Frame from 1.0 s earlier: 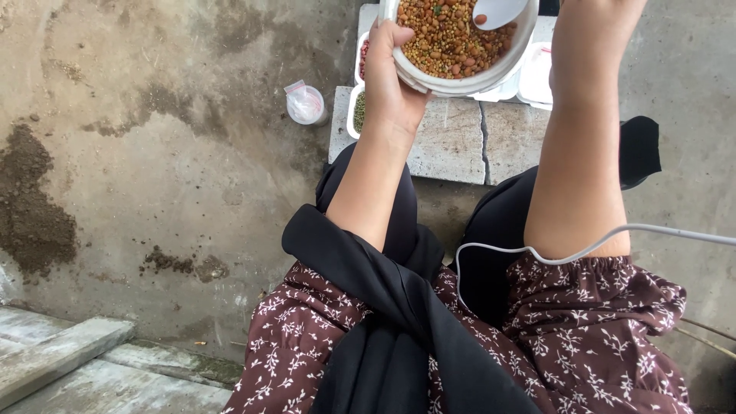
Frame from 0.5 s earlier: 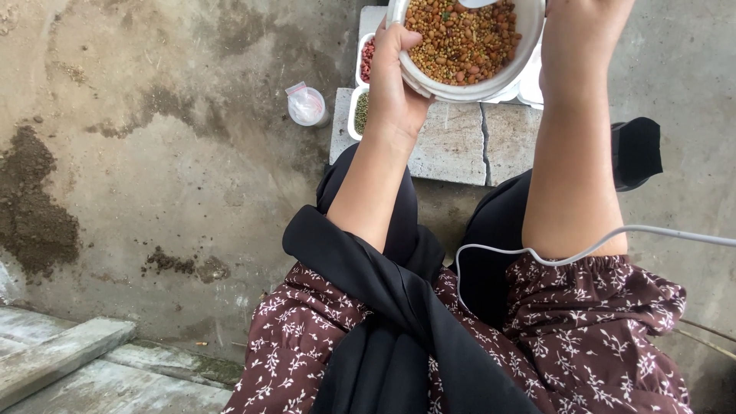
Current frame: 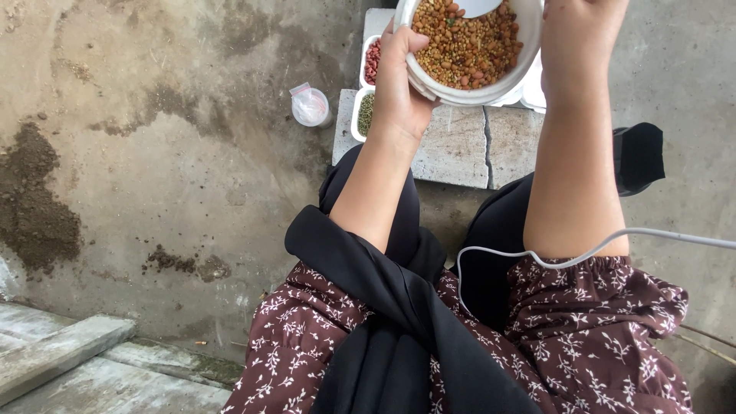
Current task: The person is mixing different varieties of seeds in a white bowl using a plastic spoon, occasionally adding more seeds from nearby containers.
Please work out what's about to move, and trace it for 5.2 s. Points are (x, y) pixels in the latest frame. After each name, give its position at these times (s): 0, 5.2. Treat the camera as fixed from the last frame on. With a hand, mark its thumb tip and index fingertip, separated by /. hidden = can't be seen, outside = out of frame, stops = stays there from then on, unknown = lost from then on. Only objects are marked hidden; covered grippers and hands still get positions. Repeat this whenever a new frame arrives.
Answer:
white plastic spoon: (481, 5) (479, 38)
right hand: outside (504, 1)/(495, 18)

